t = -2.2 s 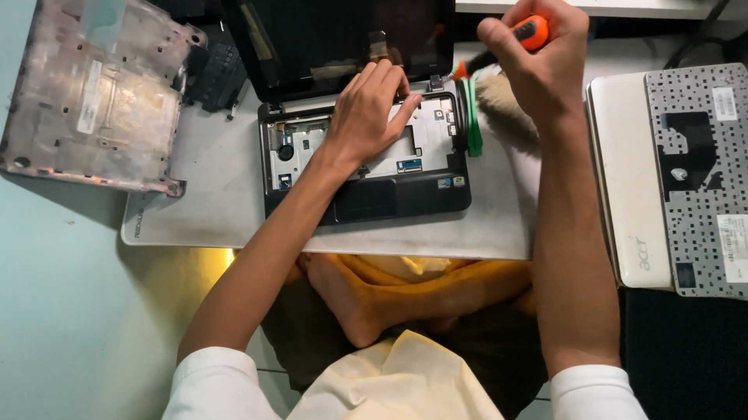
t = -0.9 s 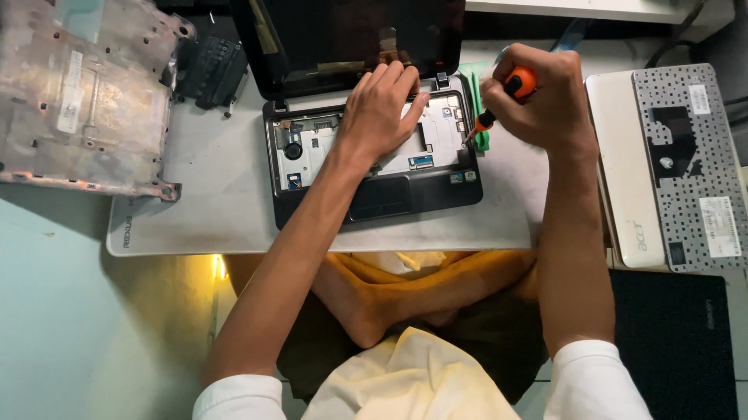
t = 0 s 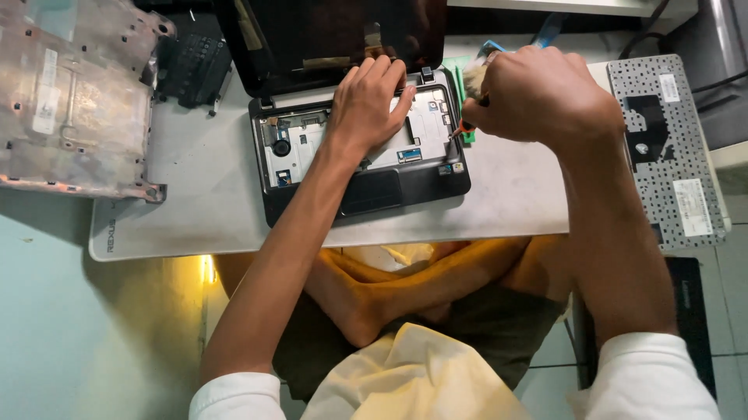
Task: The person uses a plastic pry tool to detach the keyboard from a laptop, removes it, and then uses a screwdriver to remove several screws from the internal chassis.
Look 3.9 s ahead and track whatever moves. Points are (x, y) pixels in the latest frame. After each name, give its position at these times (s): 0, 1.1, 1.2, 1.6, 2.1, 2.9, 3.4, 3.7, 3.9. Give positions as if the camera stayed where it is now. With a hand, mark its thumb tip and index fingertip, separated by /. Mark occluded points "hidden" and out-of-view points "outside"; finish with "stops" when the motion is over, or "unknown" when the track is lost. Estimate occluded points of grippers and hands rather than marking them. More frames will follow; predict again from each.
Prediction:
orange and black screwdriver: (475, 113) (459, 109) (467, 111) (468, 102) (470, 102) (474, 100) (465, 101) (477, 100) (477, 100)
right hand: (484, 107)/(520, 111) (440, 99)/(439, 93) (446, 68)/(486, 83) (438, 94)/(484, 100) (447, 98)/(481, 87) (447, 105)/(481, 80) (464, 123)/(463, 83) (475, 106)/(479, 85) (469, 105)/(478, 85)

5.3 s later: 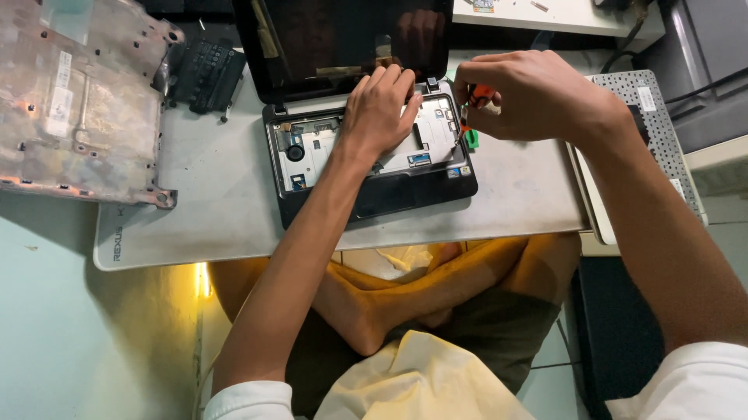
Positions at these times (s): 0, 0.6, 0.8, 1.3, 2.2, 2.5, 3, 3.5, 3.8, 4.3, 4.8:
orange and black screwdriver: (475, 105) (472, 101) (473, 101) (470, 112) (476, 108) (486, 102) (524, 72) (530, 97) (537, 101) (512, 120) (509, 118)
left hand: (414, 93)/(411, 82) (414, 94)/(410, 87) (413, 94)/(409, 88) (413, 94)/(410, 87) (413, 93)/(407, 91) (413, 95)/(410, 91) (448, 145)/(447, 143) (451, 141)/(446, 136) (453, 148)/(454, 136) (440, 155)/(453, 146) (442, 154)/(452, 145)
right hand: (477, 115)/(474, 99) (468, 105)/(474, 83) (469, 107)/(475, 82) (473, 116)/(462, 105) (470, 109)/(477, 95) (485, 111)/(484, 86) (526, 59)/(537, 59) (529, 83)/(537, 88) (537, 89)/(548, 89) (500, 110)/(519, 103) (501, 105)/(520, 101)

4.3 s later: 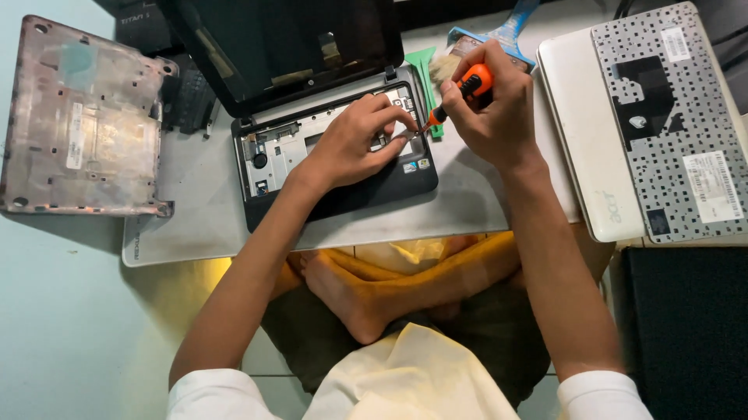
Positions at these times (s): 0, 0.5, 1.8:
orange and black screwdriver: (457, 97) (457, 95) (396, 109)
right hand: (443, 88)/(460, 78) (447, 82)/(463, 74) (405, 125)/(415, 106)

